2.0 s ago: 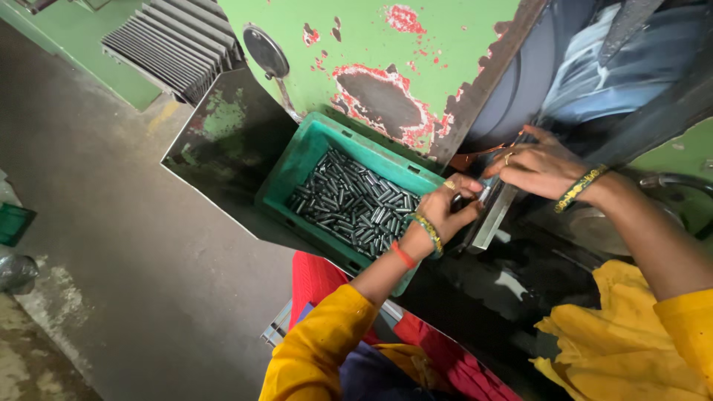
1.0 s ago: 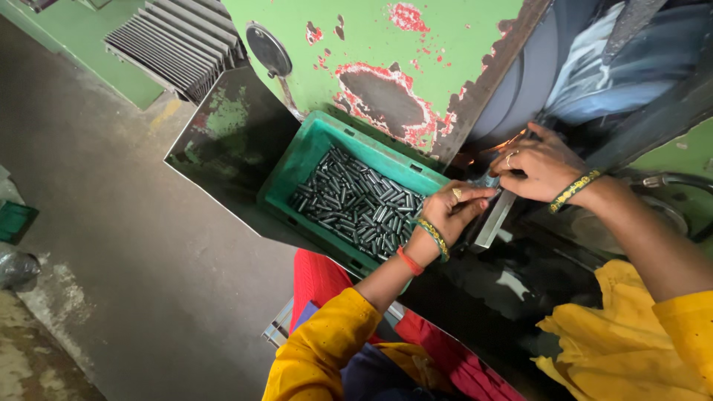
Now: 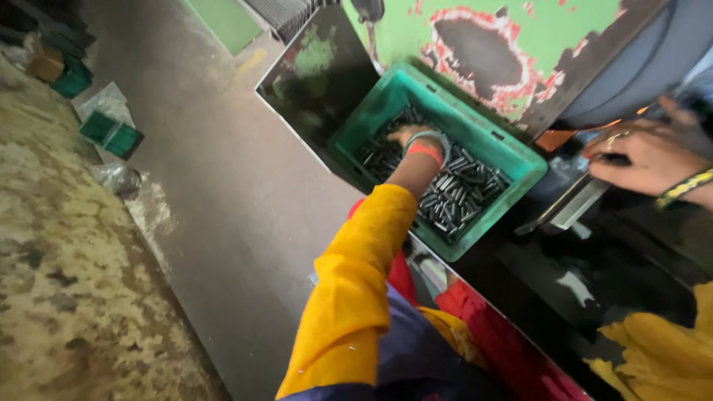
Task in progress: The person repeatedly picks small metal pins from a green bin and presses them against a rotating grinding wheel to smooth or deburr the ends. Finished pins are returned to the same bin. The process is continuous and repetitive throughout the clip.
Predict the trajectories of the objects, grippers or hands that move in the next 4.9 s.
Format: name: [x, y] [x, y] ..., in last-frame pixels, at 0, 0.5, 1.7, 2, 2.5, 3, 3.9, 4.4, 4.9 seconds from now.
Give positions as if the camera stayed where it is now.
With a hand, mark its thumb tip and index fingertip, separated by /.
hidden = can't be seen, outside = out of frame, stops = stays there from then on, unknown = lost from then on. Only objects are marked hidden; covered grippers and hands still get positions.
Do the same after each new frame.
handful of small metal pins: hidden hidden [458, 148] [470, 149] [547, 187] [559, 157] [477, 169] [550, 172] [540, 178]
left hand: [430, 152]/[414, 132] [435, 159]/[414, 127] [462, 133]/[469, 139] [476, 142]/[479, 135] [548, 181]/[556, 182] [593, 171]/[584, 161] [486, 151]/[498, 145] [582, 181]/[576, 173] [547, 167]/[572, 154]
right hand: [592, 172]/[591, 154] [593, 166]/[590, 155] [600, 160]/[592, 148] [602, 157]/[593, 144] [601, 162]/[599, 155] [596, 166]/[587, 140] [597, 166]/[593, 152] [599, 160]/[594, 150] [593, 173]/[590, 156]

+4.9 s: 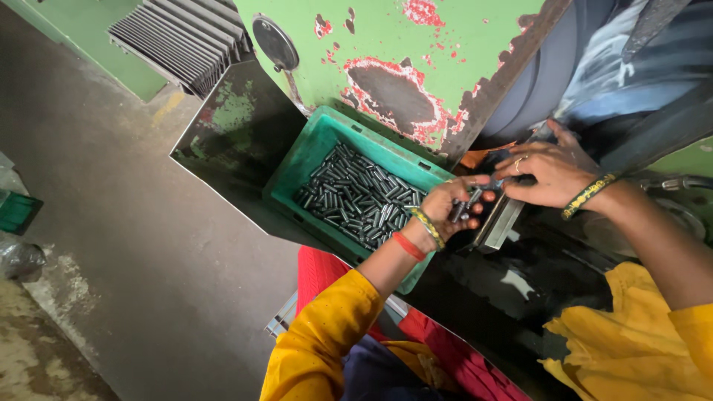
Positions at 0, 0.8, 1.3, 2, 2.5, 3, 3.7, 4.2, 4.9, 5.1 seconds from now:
handful of small metal pins: [466, 204] [469, 199] [472, 200] [459, 202] [480, 202] [474, 197] [472, 199] [419, 200] [481, 203] [482, 199]
left hand: [469, 195]/[487, 179] [496, 207]/[494, 199] [481, 174]/[499, 180] [465, 207]/[470, 196] [484, 191]/[499, 182] [471, 199]/[476, 187] [476, 170]/[494, 180] [417, 203]/[424, 192] [483, 198]/[494, 194] [479, 214]/[502, 183]

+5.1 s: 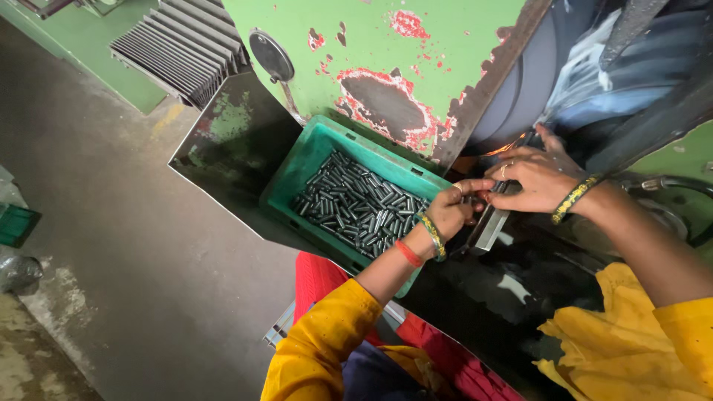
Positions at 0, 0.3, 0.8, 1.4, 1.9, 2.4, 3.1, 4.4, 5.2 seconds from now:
handful of small metal pins: [472, 202] [456, 195] [472, 207] [468, 199] [480, 209] hidden hidden hidden hidden
handful of small metal pins: hidden hidden hidden hidden hidden hidden hidden [395, 194] [440, 207]
left hand: [470, 217]/[491, 186] [456, 205]/[457, 180] [484, 215]/[480, 205] [469, 215]/[481, 178] [477, 220]/[474, 199] [488, 208]/[492, 183] [392, 229]/[385, 198] [404, 193]/[401, 198] [436, 205]/[451, 200]
right hand: [495, 204]/[492, 182] [496, 195]/[493, 180] [498, 189]/[493, 180] [497, 199]/[495, 181] [499, 189]/[494, 184] [495, 195]/[489, 179] [503, 197]/[496, 179] [499, 185]/[490, 172] [507, 181]/[498, 172]

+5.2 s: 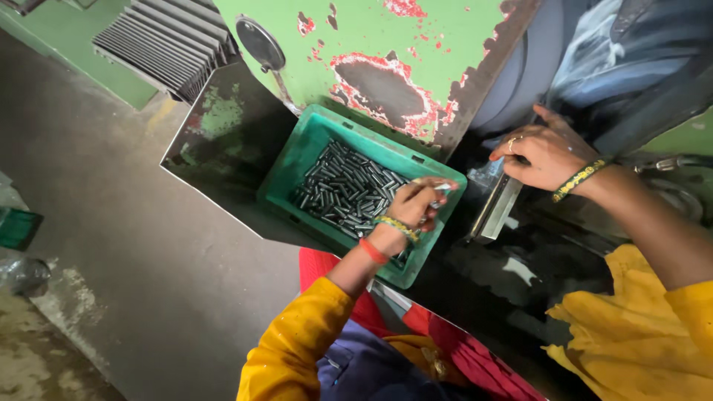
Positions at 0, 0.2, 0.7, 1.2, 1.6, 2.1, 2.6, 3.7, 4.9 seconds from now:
handful of small metal pins: [438, 196] [470, 191] [481, 187] [487, 192] [490, 180] [396, 199] [488, 191] [486, 204] [492, 189]
left hand: [435, 195]/[449, 189] [468, 190]/[481, 177] [482, 177]/[493, 170] [489, 199]/[487, 189] [487, 166]/[499, 170] [398, 199]/[400, 180] [491, 198]/[486, 187] [480, 210]/[483, 195] [488, 208]/[490, 191]
right hand: [506, 167]/[497, 159] [507, 165]/[498, 158] [498, 180]/[492, 162] [504, 172]/[499, 163] [501, 184]/[496, 161] [502, 177]/[498, 170] [502, 172]/[496, 165] [504, 189]/[492, 180] [505, 188]/[489, 180]

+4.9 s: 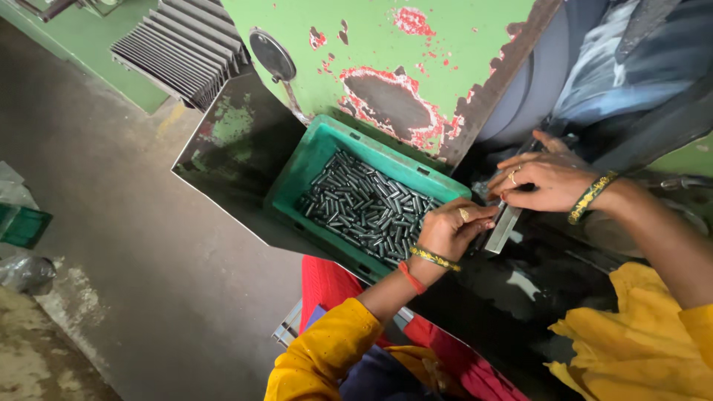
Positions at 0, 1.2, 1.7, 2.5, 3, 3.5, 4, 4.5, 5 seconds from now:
handful of small metal pins: hidden hidden hidden hidden [409, 197] [477, 212] [476, 210] [486, 209] [469, 199]
left hand: [492, 227]/[494, 210] [410, 213]/[386, 197] [411, 233]/[400, 199] [397, 206]/[394, 193] [412, 192]/[420, 187] [493, 219]/[493, 209] [472, 203]/[479, 193] [493, 212]/[497, 208] [477, 215]/[484, 176]
right hand: [509, 205]/[492, 196] [504, 207]/[498, 192] [502, 206]/[496, 194] [502, 203]/[493, 193] [510, 198]/[500, 188] [508, 191]/[503, 184] [509, 203]/[499, 187] [510, 191]/[502, 183] [511, 202]/[503, 185]

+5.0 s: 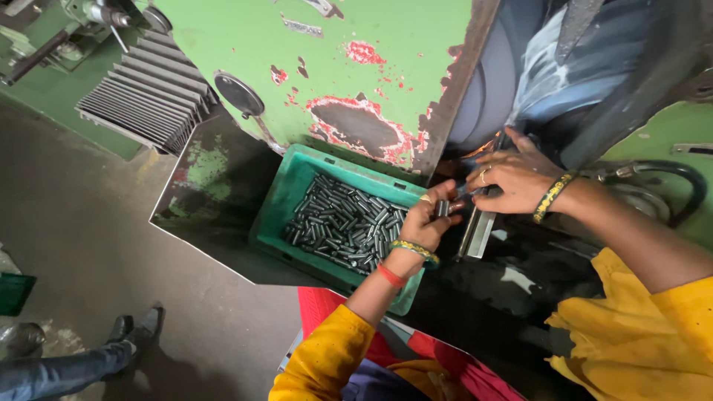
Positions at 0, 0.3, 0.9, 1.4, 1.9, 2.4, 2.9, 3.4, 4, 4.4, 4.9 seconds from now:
handful of small metal pins: [442, 208] [438, 209] [453, 214] [456, 207] [461, 208] hidden hidden hidden hidden hidden hidden
handful of small metal pins: hidden hidden hidden hidden hidden hidden hidden hidden hidden [359, 227] [446, 215]
left hand: [451, 222]/[453, 185] [444, 219]/[444, 195] [464, 219]/[460, 207] [452, 218]/[454, 196] [460, 218]/[456, 197] [381, 179]/[378, 169] [349, 194]/[315, 176] [365, 206]/[333, 189] [342, 196]/[334, 190] [357, 211]/[368, 215] [444, 217]/[451, 207]
right hand: [479, 206]/[471, 191] [480, 200]/[470, 190] [477, 191]/[468, 185] [475, 201]/[468, 189] [477, 192]/[471, 184] [473, 205]/[470, 189] [475, 204]/[473, 190] [474, 206]/[468, 192] [475, 204]/[469, 192] [475, 201]/[470, 191] [474, 195]/[471, 188]

